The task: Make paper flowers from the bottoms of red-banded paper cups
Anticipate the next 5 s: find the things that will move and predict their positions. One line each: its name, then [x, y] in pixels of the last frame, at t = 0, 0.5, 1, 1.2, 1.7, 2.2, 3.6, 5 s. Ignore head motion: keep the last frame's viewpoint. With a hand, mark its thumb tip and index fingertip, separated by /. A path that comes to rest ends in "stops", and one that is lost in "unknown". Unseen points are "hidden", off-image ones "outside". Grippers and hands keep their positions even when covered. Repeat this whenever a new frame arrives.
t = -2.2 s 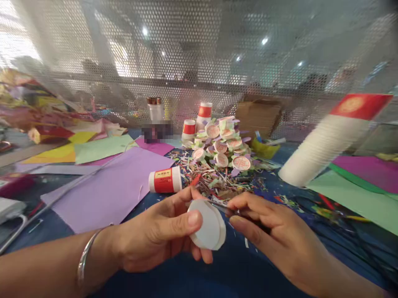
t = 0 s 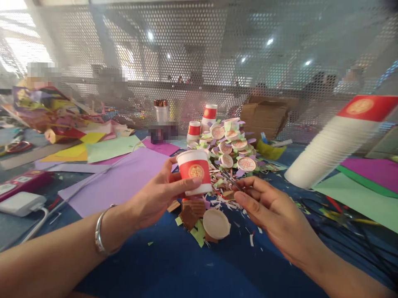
red-banded paper cup: [194, 172] [213, 190] [209, 176] [210, 175] [209, 171] [212, 170] [209, 168] [216, 175]
small metal snips: [232, 180] [240, 181] [243, 176] [238, 181] [220, 197] [220, 200] [216, 193] [221, 196]
left hand: [204, 178]/[195, 163] [211, 186]/[209, 189] [207, 181]/[202, 181] [210, 187]/[198, 173] [210, 186]/[199, 169] [212, 192]/[196, 175] [209, 187]/[194, 171] [218, 198]/[203, 176]
right hand: [233, 190]/[231, 191] [235, 188]/[233, 180] [239, 186]/[237, 181] [239, 189]/[234, 186] [222, 202]/[218, 200] [222, 207]/[215, 205] [219, 201]/[216, 208] [222, 194]/[230, 216]

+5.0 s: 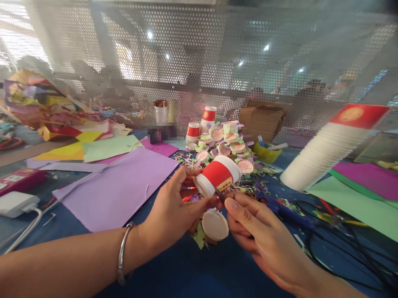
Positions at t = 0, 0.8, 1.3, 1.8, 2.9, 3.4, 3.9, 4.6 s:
red-banded paper cup: [218, 176] [219, 177] [221, 177] [221, 177] [225, 176] [225, 173] [225, 175] [228, 175]
left hand: [219, 199]/[203, 177] [218, 192]/[203, 185] [218, 193]/[202, 188] [216, 198]/[206, 189] [219, 189]/[210, 182] [218, 193]/[209, 180] [217, 199]/[212, 180] [217, 186]/[214, 182]
right hand: [223, 196]/[230, 217] [225, 195]/[224, 216] [224, 195]/[233, 220] [222, 199]/[233, 223] [225, 197]/[232, 222] [225, 201]/[230, 225] stops

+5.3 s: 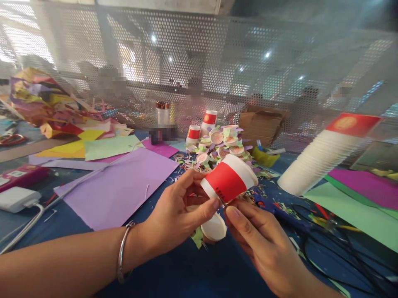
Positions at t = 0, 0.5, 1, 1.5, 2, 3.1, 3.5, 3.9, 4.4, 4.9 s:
left hand: [224, 200]/[218, 187] [223, 203]/[214, 180] [218, 195]/[205, 187] [218, 201]/[208, 190] [217, 205]/[210, 193] [220, 197]/[210, 189] [221, 199]/[209, 191] [219, 200]/[210, 189] [218, 188]/[212, 182] [219, 193]/[208, 183]
right hand: [225, 209]/[219, 222] [225, 208]/[221, 223] [223, 209]/[220, 227] [223, 208]/[219, 227] [221, 205]/[226, 227] [224, 205]/[220, 221] [222, 205]/[218, 222] [222, 205]/[223, 224] [225, 202]/[234, 225] [221, 203]/[227, 224]

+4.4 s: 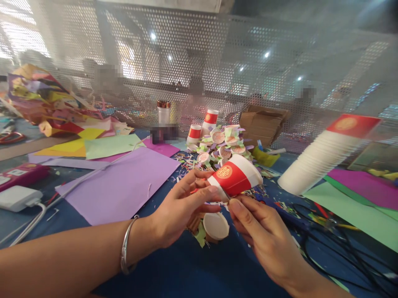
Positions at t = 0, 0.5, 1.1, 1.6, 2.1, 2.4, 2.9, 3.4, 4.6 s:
left hand: [221, 188]/[215, 181] [223, 192]/[211, 182] [227, 202]/[211, 184] [224, 186]/[212, 187] [225, 197]/[209, 186] [228, 200]/[211, 185] [226, 196]/[210, 182] [227, 204]/[209, 183] [223, 195]/[204, 190]
right hand: [229, 201]/[237, 224] [224, 202]/[230, 223] [226, 202]/[234, 226] [229, 202]/[235, 225] [228, 204]/[232, 228] [228, 205]/[230, 225] [227, 203]/[230, 225] [230, 207]/[229, 224] [227, 205]/[224, 224]

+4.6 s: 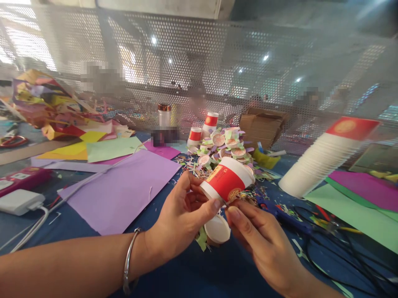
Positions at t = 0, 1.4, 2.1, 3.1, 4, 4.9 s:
left hand: [223, 198]/[205, 193] [228, 202]/[209, 188] [223, 196]/[207, 187] [223, 196]/[205, 185] [224, 198]/[208, 185] [225, 194]/[211, 189]

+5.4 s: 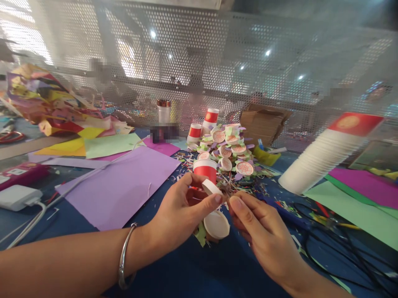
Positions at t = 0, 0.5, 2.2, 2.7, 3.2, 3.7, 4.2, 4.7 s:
red-banded paper cup: [205, 172] [205, 172] hidden [358, 122] stops
small metal snips: [227, 199] [236, 175] hidden hidden [266, 149] [218, 186] [228, 199] [229, 199]
white paper cup bottom: [213, 190] [186, 165] [191, 179] [196, 184] [208, 186] [209, 189] [221, 193] [219, 193]
left hand: [224, 194]/[210, 189] [190, 167]/[188, 165] [193, 174]/[194, 173] [197, 177]/[201, 178] [214, 193]/[205, 175] [221, 200]/[208, 179] [224, 212]/[217, 186] [227, 199]/[222, 188]
right hand: [230, 198]/[238, 223] [234, 178]/[236, 186] unknown

